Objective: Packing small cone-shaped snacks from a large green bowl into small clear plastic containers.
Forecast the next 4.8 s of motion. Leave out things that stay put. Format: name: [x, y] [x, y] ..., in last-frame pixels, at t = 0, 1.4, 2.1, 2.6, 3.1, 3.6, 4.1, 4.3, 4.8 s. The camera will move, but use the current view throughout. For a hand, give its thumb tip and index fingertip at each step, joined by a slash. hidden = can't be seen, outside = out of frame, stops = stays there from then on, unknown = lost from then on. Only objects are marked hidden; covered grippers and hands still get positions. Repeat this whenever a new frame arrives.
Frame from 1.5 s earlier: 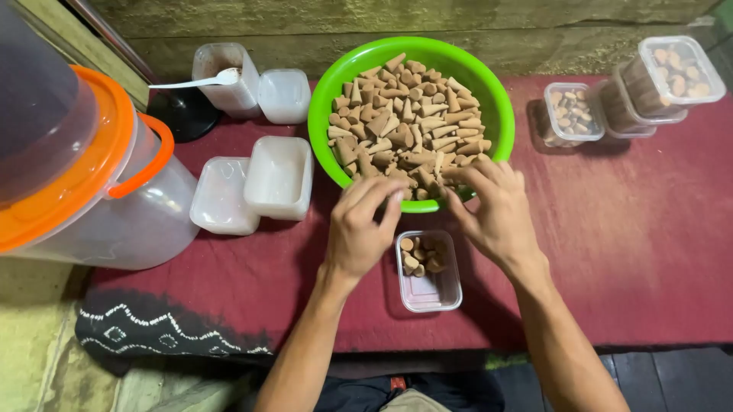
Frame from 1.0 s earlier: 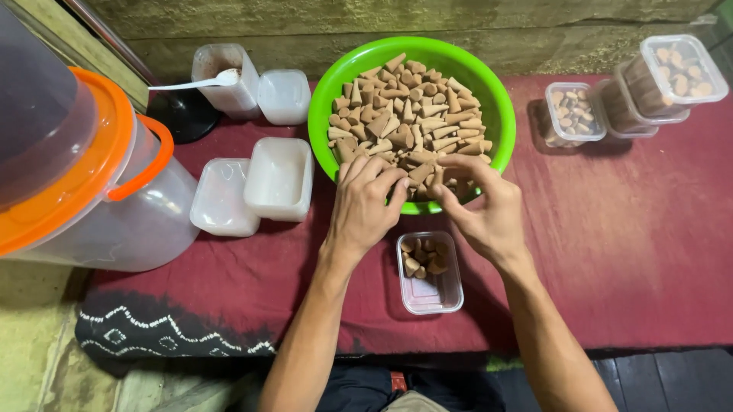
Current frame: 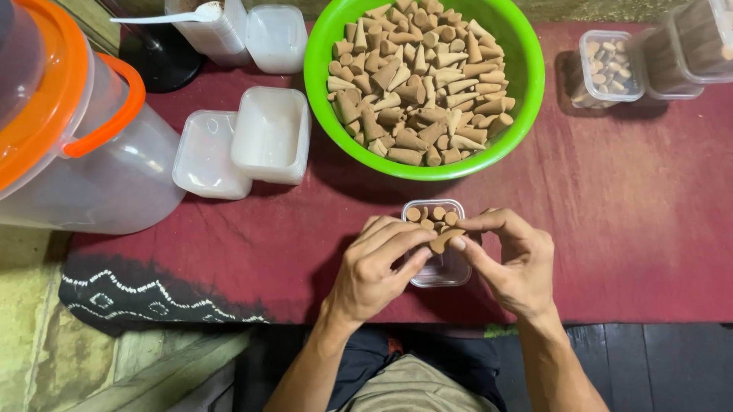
left hand: [434, 247]/[439, 236] [395, 245]/[402, 240] [397, 246]/[404, 241] [398, 246]/[405, 242] [400, 227]/[405, 218] [403, 126]/[402, 120] [408, 104]/[403, 110] [410, 114]/[403, 117] [401, 81]/[402, 78]
right hand: [452, 240]/[460, 221] [428, 258]/[424, 258] [433, 257]/[434, 266] [434, 251]/[425, 255] [438, 240]/[432, 227] [450, 89]/[452, 85] [434, 96]/[433, 92] [448, 92]/[441, 88] [435, 92]/[428, 71]

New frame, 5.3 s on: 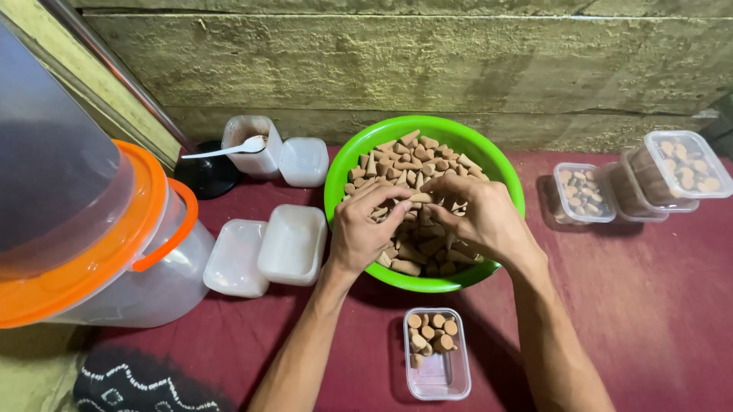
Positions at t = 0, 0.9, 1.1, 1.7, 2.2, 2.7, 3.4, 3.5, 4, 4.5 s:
light tan cone-shaped snack: [420, 198] [420, 195] [421, 197] [427, 216] [423, 213] [431, 205] [458, 311] [453, 337] [442, 364] [439, 373]
left hand: [408, 202]/[415, 194] [412, 199]/[415, 189] [409, 200]/[408, 191] [408, 219]/[406, 210] [411, 221]/[407, 209] [408, 217]/[409, 202] [410, 244]/[417, 240] [412, 292]/[419, 287] [428, 373]/[425, 354] [432, 377]/[437, 375]
right hand: [432, 209]/[423, 189] [432, 211]/[426, 189] [432, 211]/[426, 188] [439, 229]/[427, 205] [439, 222]/[432, 202] [436, 216]/[429, 199] [458, 317]/[455, 297] [459, 341]/[457, 322] [451, 370]/[449, 359] [451, 382]/[451, 372]

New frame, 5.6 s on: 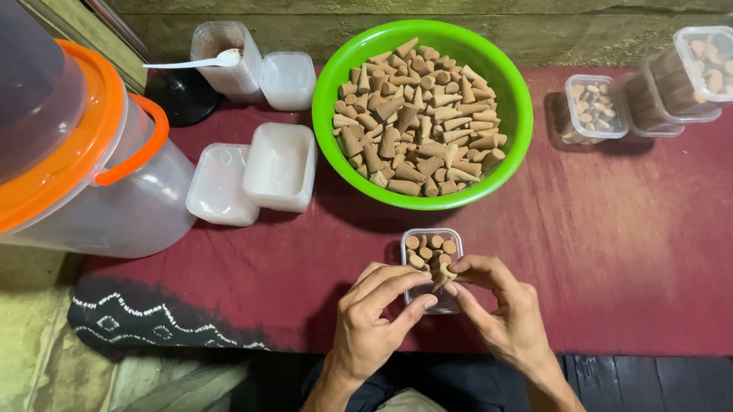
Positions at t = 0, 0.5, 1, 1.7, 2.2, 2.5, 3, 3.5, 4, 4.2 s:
light tan cone-shaped snack: [443, 276] [444, 281] [425, 271] stops
left hand: [434, 295]/[428, 276] [430, 293]/[429, 287] [400, 273]/[402, 270] [404, 274]/[404, 267] [403, 273]/[404, 266] [401, 269]/[405, 269] [401, 270]/[405, 268] [436, 132]/[443, 123] [448, 132]/[451, 117] [442, 128]/[447, 116]
right hand: [449, 291]/[455, 268] [448, 298]/[454, 276] [433, 293]/[432, 275] [425, 290]/[428, 272] [421, 290]/[426, 269] [423, 289]/[424, 272] [431, 289]/[434, 272] [473, 117]/[477, 108] [484, 105]/[477, 98] [490, 107]/[480, 100]

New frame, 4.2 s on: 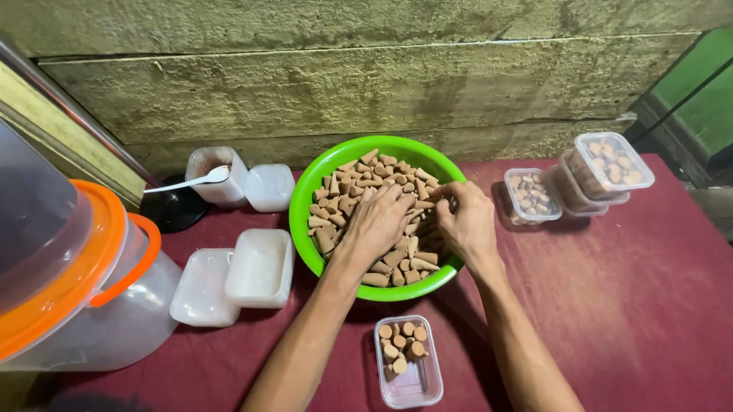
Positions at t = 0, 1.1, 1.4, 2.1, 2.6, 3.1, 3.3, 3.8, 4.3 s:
tan cone-shaped snack: hidden hidden hidden hidden hidden hidden [363, 200] [377, 191] [378, 208]
left hand: [406, 219]/[409, 208] [378, 193]/[378, 188] [376, 195]/[374, 190] [377, 203]/[379, 202] [349, 194]/[357, 185] [364, 218]/[356, 209] [364, 210]/[357, 202] [374, 201]/[374, 194] [370, 217]/[369, 205]
right hand: [442, 202]/[434, 196] [419, 212]/[422, 203] [415, 215]/[414, 210] [406, 217]/[401, 211] [396, 215]/[400, 205] [399, 207]/[403, 201] [406, 203]/[404, 192] [387, 201]/[381, 179] [390, 214]/[384, 198]

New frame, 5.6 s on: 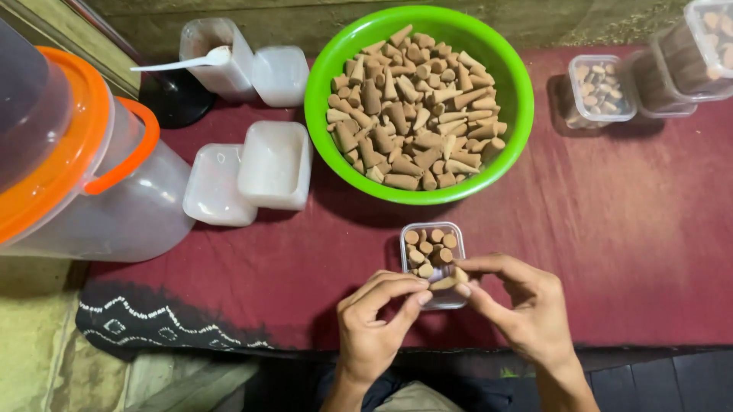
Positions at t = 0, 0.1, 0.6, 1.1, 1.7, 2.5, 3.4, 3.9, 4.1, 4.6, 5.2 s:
tan cone-shaped snack: [449, 279] [462, 281] [455, 283] [451, 301] [461, 287] [439, 280] [437, 283] stops
left hand: [428, 293]/[425, 287] [411, 289]/[409, 285] [423, 300]/[415, 277] [439, 308]/[438, 303] [420, 278]/[423, 270] [419, 294]/[415, 264] [422, 295]/[421, 272] stops
right hand: [458, 289]/[457, 265] [469, 291]/[472, 263] [460, 290]/[460, 275] [459, 307]/[465, 282] [461, 293]/[471, 274] [444, 284]/[447, 271] [441, 281]/[443, 268] [446, 285]/[444, 270] [443, 285]/[440, 271] [439, 280]/[437, 269] [439, 281]/[435, 269]

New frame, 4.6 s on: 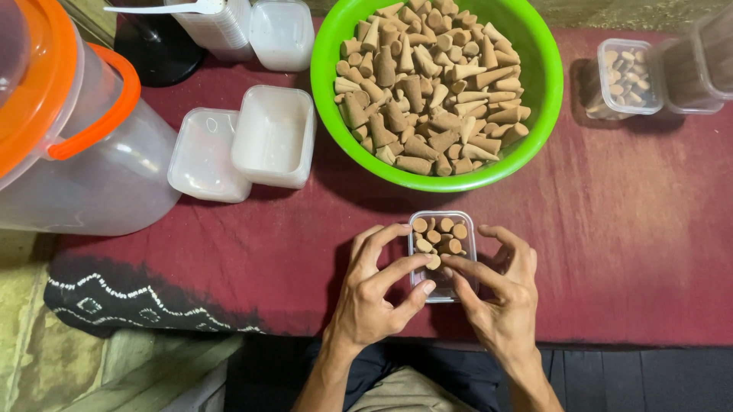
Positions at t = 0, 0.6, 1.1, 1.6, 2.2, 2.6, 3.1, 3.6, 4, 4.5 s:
left hand: [430, 281]/[430, 258] [428, 282]/[431, 261] [431, 285]/[433, 263] [432, 285]/[435, 263] [434, 286]/[437, 262] [434, 285]/[437, 261] [432, 285]/[437, 259] [434, 289]/[438, 263] [433, 289]/[436, 262] [464, 141]/[475, 122]
right hand: [448, 269]/[447, 257] [448, 269]/[445, 257] [446, 272]/[448, 255] [444, 281]/[447, 264] [453, 273]/[447, 258] [449, 273]/[444, 261] [447, 273]/[451, 260] [444, 278]/[450, 259] [448, 282]/[454, 260] [483, 124]/[486, 117]

